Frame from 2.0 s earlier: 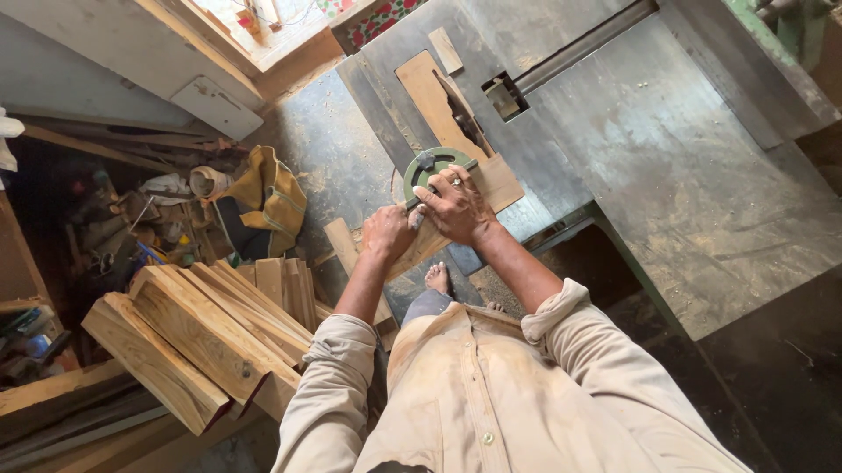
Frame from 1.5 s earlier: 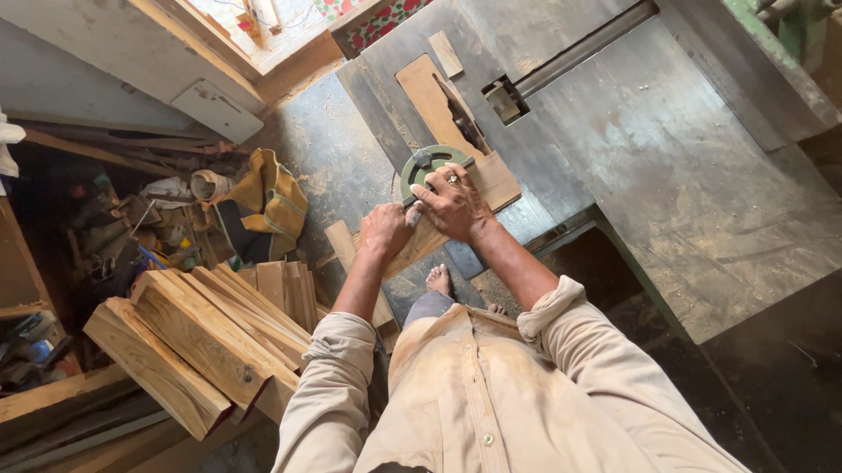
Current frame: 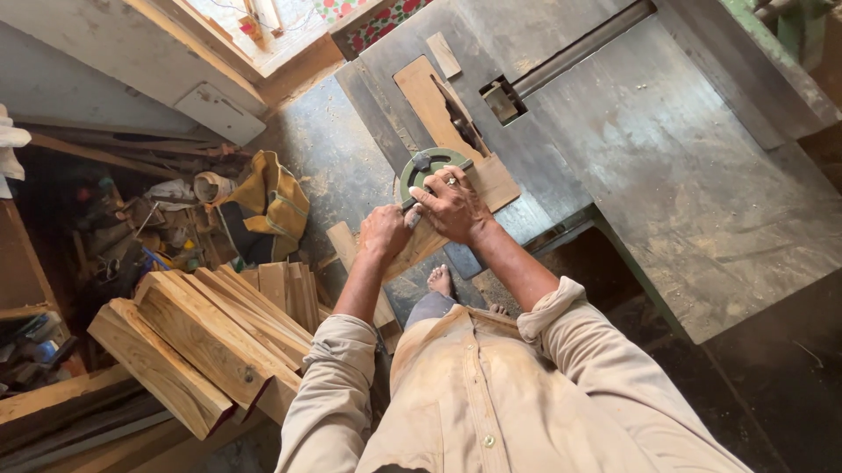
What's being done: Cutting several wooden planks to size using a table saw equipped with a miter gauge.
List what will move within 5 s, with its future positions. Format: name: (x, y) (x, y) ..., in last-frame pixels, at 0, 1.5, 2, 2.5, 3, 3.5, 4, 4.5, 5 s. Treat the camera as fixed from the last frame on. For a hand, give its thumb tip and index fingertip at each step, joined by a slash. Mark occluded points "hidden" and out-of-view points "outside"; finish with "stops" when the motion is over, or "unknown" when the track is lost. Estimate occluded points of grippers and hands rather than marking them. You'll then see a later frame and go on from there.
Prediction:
green miter gauge: (430, 169) (422, 157) (417, 148) (412, 140) (404, 127) (425, 167) (458, 215) stops
short light wooden plank: (439, 218) (432, 207) (425, 200) (417, 195) (407, 184) (430, 222) (497, 294) (759, 189) (510, 9)
left hand: (418, 209)/(402, 221) (410, 194)/(394, 207) (404, 187)/(389, 198) (400, 176)/(385, 190) (390, 164)/(377, 177) (416, 205)/(399, 218) (465, 291)/(451, 302) (487, 346)/(482, 342) (396, 374)/(394, 373)
right hand: (417, 209)/(412, 190) (408, 191)/(404, 174) (402, 183)/(399, 166) (396, 173)/(393, 157) (388, 157)/(384, 143) (412, 204)/(406, 186) (530, 286)/(557, 247) (830, 224)/(824, 203) (521, 15)/outside

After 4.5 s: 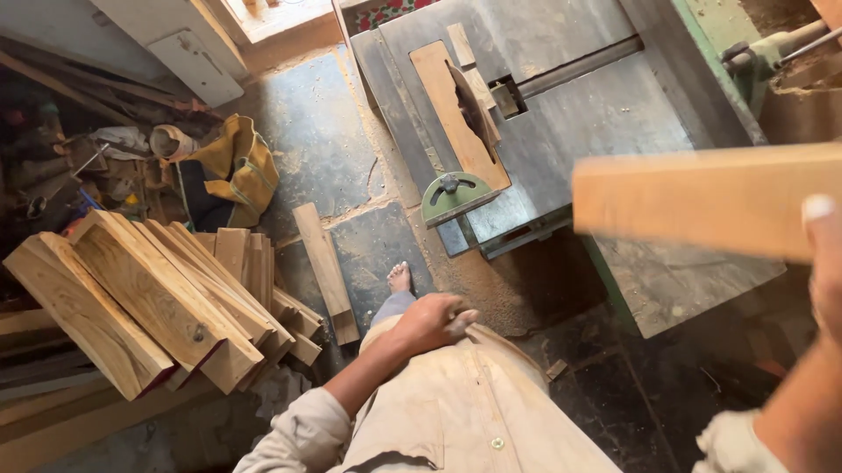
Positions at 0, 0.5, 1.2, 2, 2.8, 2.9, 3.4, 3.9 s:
short light wooden plank: (724, 200) (538, 17) (627, 171) (432, 304) (331, 263) (347, 259) stops
wide dark-grained wooden plank: (89, 314) (89, 314) (89, 314) (89, 314) (89, 314) (89, 314) (80, 324) (198, 231)
thin wooden offcut: (479, 89) (479, 89) (529, 242) hidden hidden hidden hidden hidden
small wooden offcut: (491, 126) (491, 126) (547, 236) hidden hidden hidden hidden hidden
left hand: (475, 316)/(468, 314) (369, 344)/(365, 345) (378, 338)/(373, 339) (374, 305)/(405, 308) (320, 301)/(281, 305) (320, 303)/(299, 309) (122, 311)/(42, 347) (224, 319)/(169, 297)
right hand: (793, 213)/(788, 199) (564, 7)/outside (664, 173)/(701, 143) (392, 336)/(384, 310) (465, 364)/(464, 350) (461, 358)/(460, 344) (467, 339)/(460, 329) (430, 314)/(431, 299)

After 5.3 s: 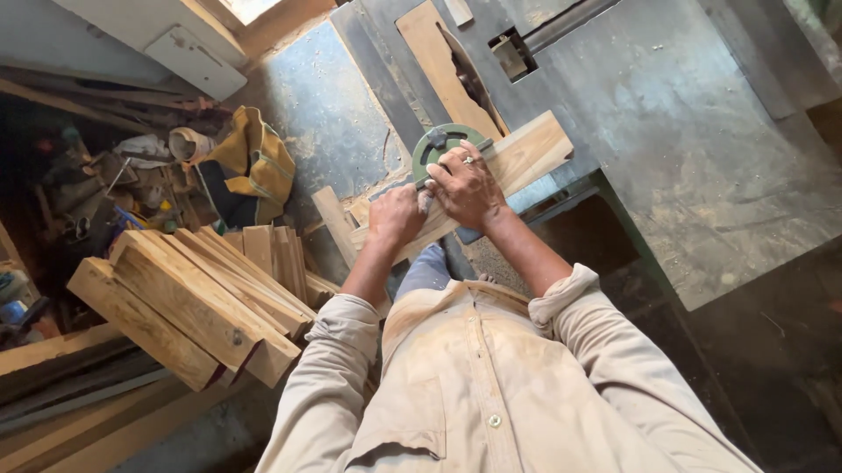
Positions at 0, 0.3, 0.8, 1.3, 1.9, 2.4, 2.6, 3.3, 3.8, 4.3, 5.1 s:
green miter gauge: (445, 147) (439, 137) (438, 137) (436, 133) (433, 126) (438, 135) (437, 139) (431, 126) stops
wide dark-grained wooden plank: (463, 191) (460, 183) (458, 184) (455, 181) (449, 174) (453, 181) (453, 184) (449, 173) stops
left hand: (429, 193)/(413, 199) (423, 185)/(410, 193) (424, 183)/(410, 192) (420, 179)/(409, 186) (416, 169)/(407, 176) (420, 178)/(410, 185) (421, 181)/(412, 189) (415, 171)/(407, 178) stops
right hand: (429, 185)/(429, 166) (425, 176)/(423, 159) (426, 175)/(422, 157) (423, 169)/(420, 154) (419, 160)/(415, 145) (424, 169)/(420, 153) (427, 172)/(422, 155) (418, 160)/(415, 145) stops

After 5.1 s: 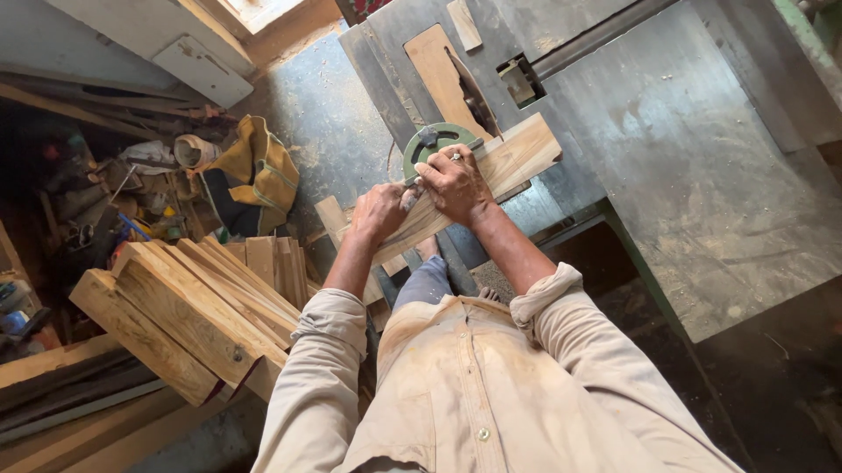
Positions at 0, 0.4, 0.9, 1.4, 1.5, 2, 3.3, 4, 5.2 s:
green miter gauge: (434, 146) (433, 142) (430, 137) (426, 130) (425, 128) (423, 120) (416, 113) (466, 207) (466, 207)
wide dark-grained wooden plank: (451, 191) (451, 186) (449, 180) (446, 174) (445, 173) (441, 165) (427, 161) (430, 312) (439, 268)
left hand: (416, 191)/(409, 197) (413, 187)/(408, 192) (412, 181)/(404, 190) (410, 174)/(401, 182) (408, 172)/(401, 180) (404, 164)/(398, 172) (399, 156)/(391, 165) (422, 296)/(412, 304) (441, 285)/(445, 282)
right hand: (422, 181)/(417, 165) (420, 177)/(415, 161) (416, 171)/(412, 157) (412, 164)/(409, 149) (411, 162)/(408, 147) (408, 153)/(404, 140) (402, 146)/(399, 134) (564, 206)/(564, 209) (454, 321)/(449, 306)

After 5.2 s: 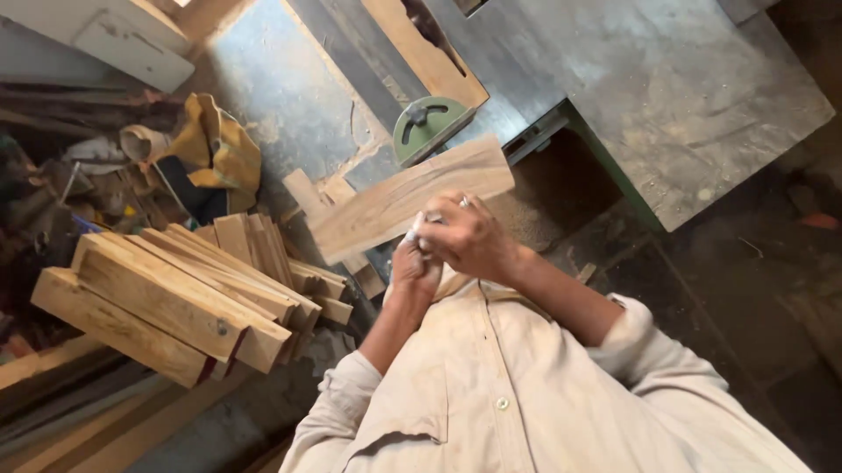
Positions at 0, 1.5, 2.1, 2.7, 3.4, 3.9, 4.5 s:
green miter gauge: (429, 127) (405, 86) (402, 82) (398, 76) (393, 67) (390, 62) (398, 73)
wide dark-grained wooden plank: (410, 198) (421, 138) (419, 133) (415, 128) (412, 121) (410, 116) (416, 127)
left hand: (417, 223)/(422, 220) (395, 140)/(383, 152) (392, 135)/(377, 149) (391, 124)/(375, 142) (387, 117)/(371, 136) (383, 114)/(369, 134) (389, 125)/(375, 142)
right hand: (430, 240)/(423, 224) (396, 135)/(395, 104) (393, 130)/(390, 101) (391, 122)/(387, 96) (387, 111)/(381, 87) (384, 107)/(379, 83) (392, 117)/(386, 92)

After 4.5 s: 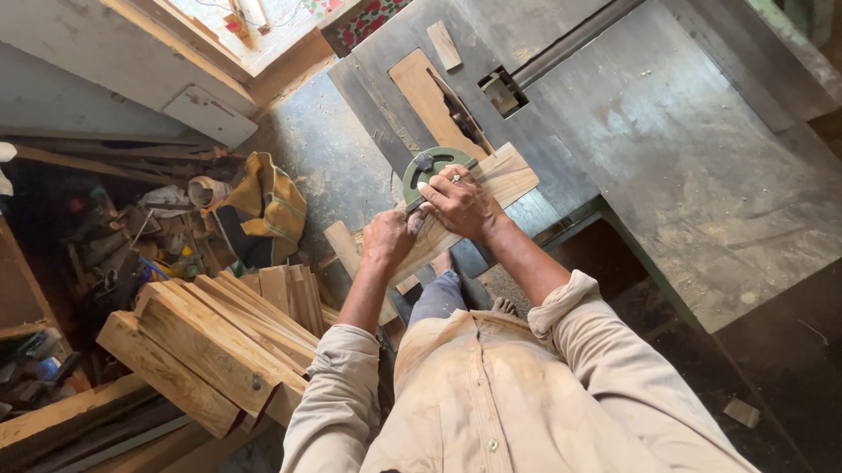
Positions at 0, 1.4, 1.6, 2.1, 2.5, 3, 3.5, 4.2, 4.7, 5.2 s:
green miter gauge: (433, 169) (421, 155) (419, 151) (414, 144) (410, 137) (403, 126) (450, 199) (462, 211) stops
wide dark-grained wooden plank: (447, 214) (439, 197) (437, 194) (429, 187) (424, 181) (413, 172) (439, 273) (735, 98) (518, 41) (703, 305)
left hand: (422, 211)/(409, 223) (411, 195)/(401, 208) (410, 191)/(397, 206) (403, 184)/(390, 197) (400, 174)/(388, 190) (390, 163)/(380, 177) (435, 247)/(425, 260) (499, 347)/(493, 344) (403, 391)/(402, 386) (262, 367)/(243, 368)
right hand: (426, 207)/(421, 185) (412, 188)/(410, 169) (410, 186)/(408, 167) (404, 176)/(402, 158) (400, 168)/(398, 151) (390, 155)/(389, 138) (462, 239)/(466, 219) (805, 117)/(828, 88) (558, 7)/outside (694, 286)/(716, 291)

